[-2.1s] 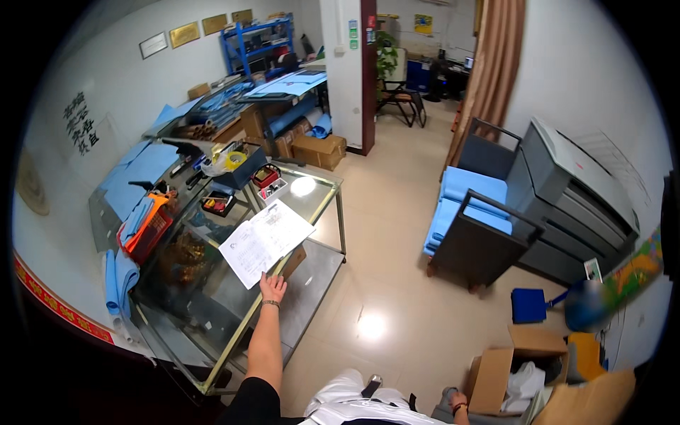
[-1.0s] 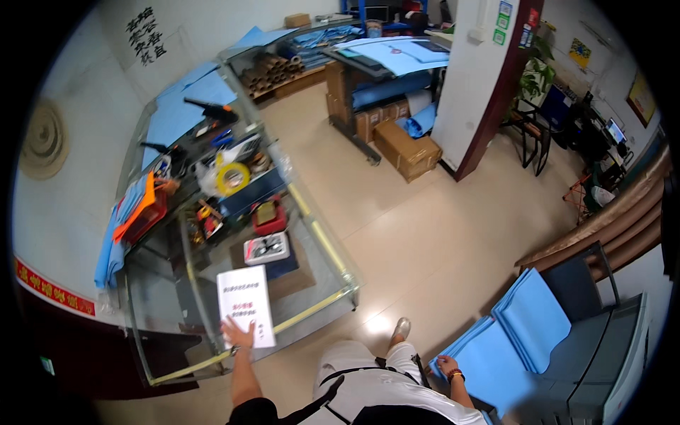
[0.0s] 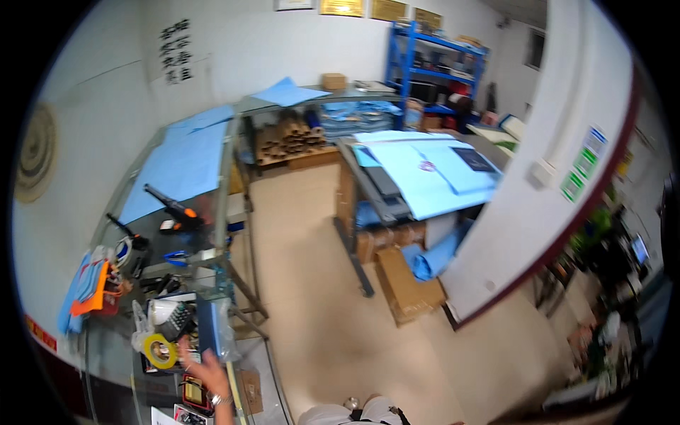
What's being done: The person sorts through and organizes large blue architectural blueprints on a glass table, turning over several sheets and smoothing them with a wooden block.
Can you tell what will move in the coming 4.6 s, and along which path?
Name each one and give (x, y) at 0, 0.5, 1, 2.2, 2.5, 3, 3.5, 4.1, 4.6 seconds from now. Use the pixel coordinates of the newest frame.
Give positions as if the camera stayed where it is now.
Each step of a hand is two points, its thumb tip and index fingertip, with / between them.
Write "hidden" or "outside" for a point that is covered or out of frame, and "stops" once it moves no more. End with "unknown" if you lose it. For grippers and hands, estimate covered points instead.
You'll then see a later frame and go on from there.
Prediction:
set of large blue blueprint sheets: (170, 178) (170, 178) (170, 178) (183, 189) (182, 190) (183, 182) (190, 170) (180, 182) (177, 189)
left hand: (207, 355)/(187, 346) (304, 319)/(297, 315) (247, 246)/(238, 246) (230, 179)/(222, 175) (230, 176)/(219, 175) (225, 163)/(215, 161) (221, 159)/(217, 155) (209, 168)/(198, 163) (204, 181)/(197, 174)
right hand: outside (387, 315)/(389, 314) (317, 229)/(316, 228) (217, 156)/(216, 154) (206, 161)/(206, 158) (200, 157)/(200, 160) (213, 139)/(213, 145) (206, 167)/(206, 170) (205, 172)/(206, 175)

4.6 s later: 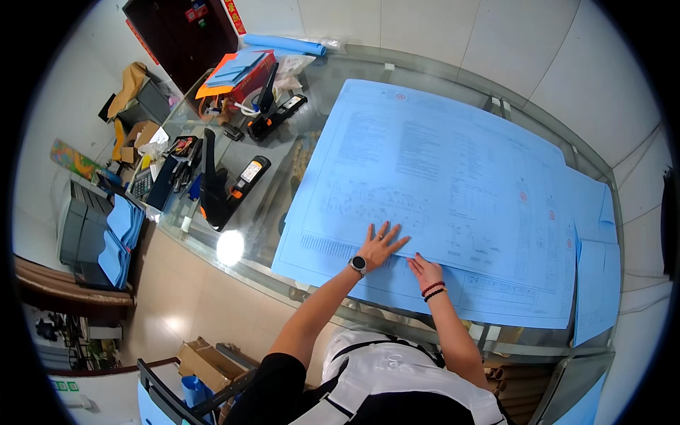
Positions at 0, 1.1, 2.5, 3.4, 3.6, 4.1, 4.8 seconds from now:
set of large blue blueprint sheets: (423, 186) (449, 196) (446, 203) (415, 181) (419, 184) (406, 184) (463, 206)
left hand: (386, 247)/(408, 236) (386, 255)/(396, 234) (384, 302)/(393, 293) (446, 302)/(458, 269) (428, 316)/(451, 281) unknown
right hand: (418, 254)/(417, 255) (466, 263)/(464, 266) (479, 247)/(479, 243) (444, 218)/(448, 211) (447, 225)/(453, 216) (452, 225)/(466, 222) (482, 257)/(479, 257)

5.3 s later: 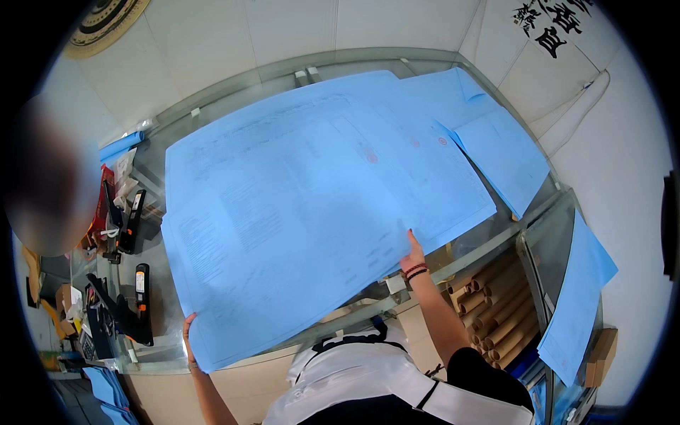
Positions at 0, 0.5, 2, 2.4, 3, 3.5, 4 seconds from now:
set of large blue blueprint sheets: (289, 236) (300, 237) (257, 204) (214, 118) (239, 128) (260, 137) (293, 223)
left hand: (196, 323)/(195, 313) (188, 320)/(191, 317) (112, 292)/(113, 294) (65, 282)/(69, 280) (95, 274)/(101, 271) (93, 291)/(96, 294) (145, 272)/(138, 270)
right hand: (407, 232)/(402, 229) (429, 243)/(427, 240) (386, 113)/(396, 102) (423, 2)/outside (448, 37)/(452, 20) (468, 27)/(467, 19) (372, 74)/(365, 74)

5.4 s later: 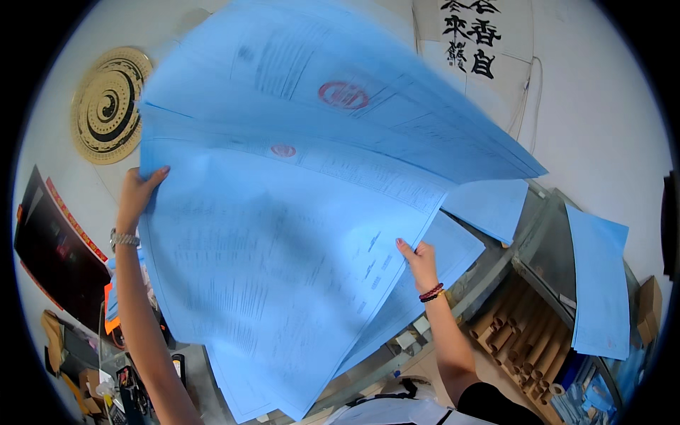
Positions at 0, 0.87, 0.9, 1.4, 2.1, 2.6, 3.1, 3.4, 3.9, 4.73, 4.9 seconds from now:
set of large blue blueprint sheets: (287, 223) (314, 258) (308, 252) (224, 177) (248, 199) (238, 207) (267, 257) (303, 297) (328, 319) (343, 318) (344, 313)
left hand: (168, 170)/(163, 182) (239, 205)/(231, 215) (229, 198)/(222, 210) (79, 139)/(79, 136) (130, 198)/(126, 197) (137, 195)/(133, 196) (215, 160)/(216, 158) (279, 223)/(280, 224) (374, 324)/(375, 307) (410, 325)/(405, 293) (410, 329)/(408, 295)
right hand: (399, 241)/(396, 248) (391, 263)/(392, 264) (390, 252)/(391, 252) (337, 43)/(346, 46) (351, 102)/(362, 99) (402, 125)/(395, 111) (384, 285)/(376, 279) (383, 334)/(379, 330) (376, 366)/(377, 361) (461, 301)/(457, 296) (458, 285)/(440, 289)

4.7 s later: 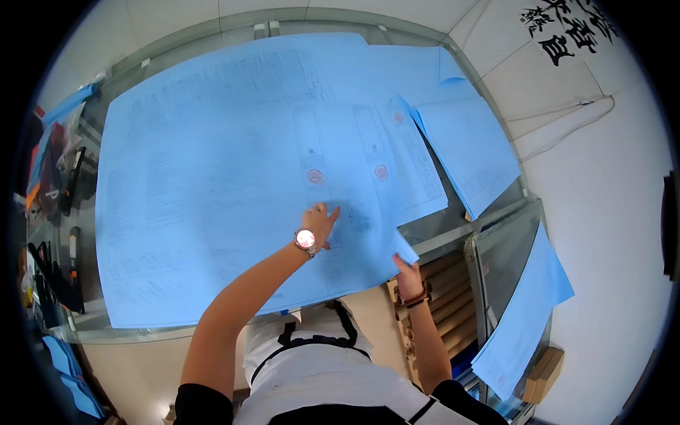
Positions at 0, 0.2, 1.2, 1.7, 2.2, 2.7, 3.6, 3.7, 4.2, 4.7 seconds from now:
set of large blue blueprint sheets: (250, 212) (254, 207) (232, 219) (234, 221) (237, 218) (233, 213) (233, 212) (236, 210) (235, 214) (241, 213)
left hand: (326, 250)/(336, 209) (324, 255)/(338, 212) (335, 242)/(335, 216) (294, 262)/(288, 268) (299, 276)/(288, 276) (299, 280)/(287, 274) (298, 278)/(284, 273) (297, 277)/(284, 272) (306, 272)/(280, 260) (322, 242)/(316, 243)
right hand: (396, 257)/(393, 246) (403, 241)/(379, 229) (353, 219)/(344, 208) (328, 236)/(336, 211) (327, 238)/(336, 212) (321, 152)/(328, 132) (340, 222)/(338, 182) (350, 264)/(345, 221) (340, 306)/(342, 259) (330, 295)/(344, 257)

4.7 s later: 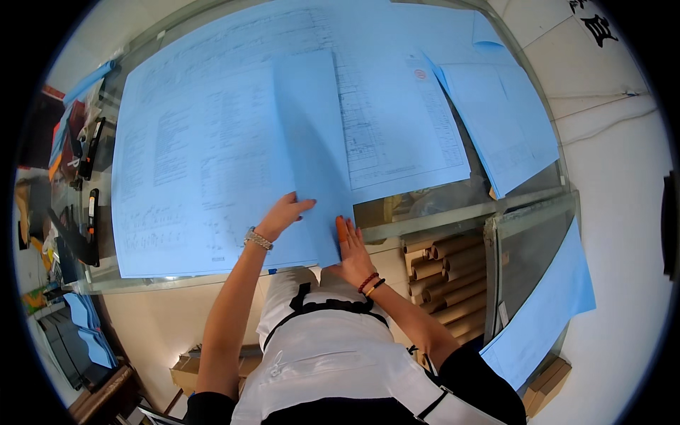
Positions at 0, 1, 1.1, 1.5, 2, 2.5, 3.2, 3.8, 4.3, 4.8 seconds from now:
set of large blue blueprint sheets: (232, 170) (261, 166) (260, 166) (229, 170) (238, 167) (245, 170) (272, 153) (253, 162) stops
left hand: (315, 202)/(313, 203) (325, 244)/(322, 219) (295, 234)/(293, 217) (281, 265)/(290, 249) (335, 282)/(339, 235) (317, 274)/(329, 236) (362, 239)/(381, 221) (402, 245)/(404, 209) (451, 126)/(435, 124) (447, 66)/(444, 64)
right hand: (325, 260)/(342, 221) (369, 249)/(366, 241) (357, 258)/(360, 249) (330, 273)/(336, 230) (364, 243)/(367, 225) (336, 237)/(350, 220) (496, 191)/(505, 190) (517, 168)/(509, 169) (524, 183)/(521, 178) (536, 223)/(530, 215)

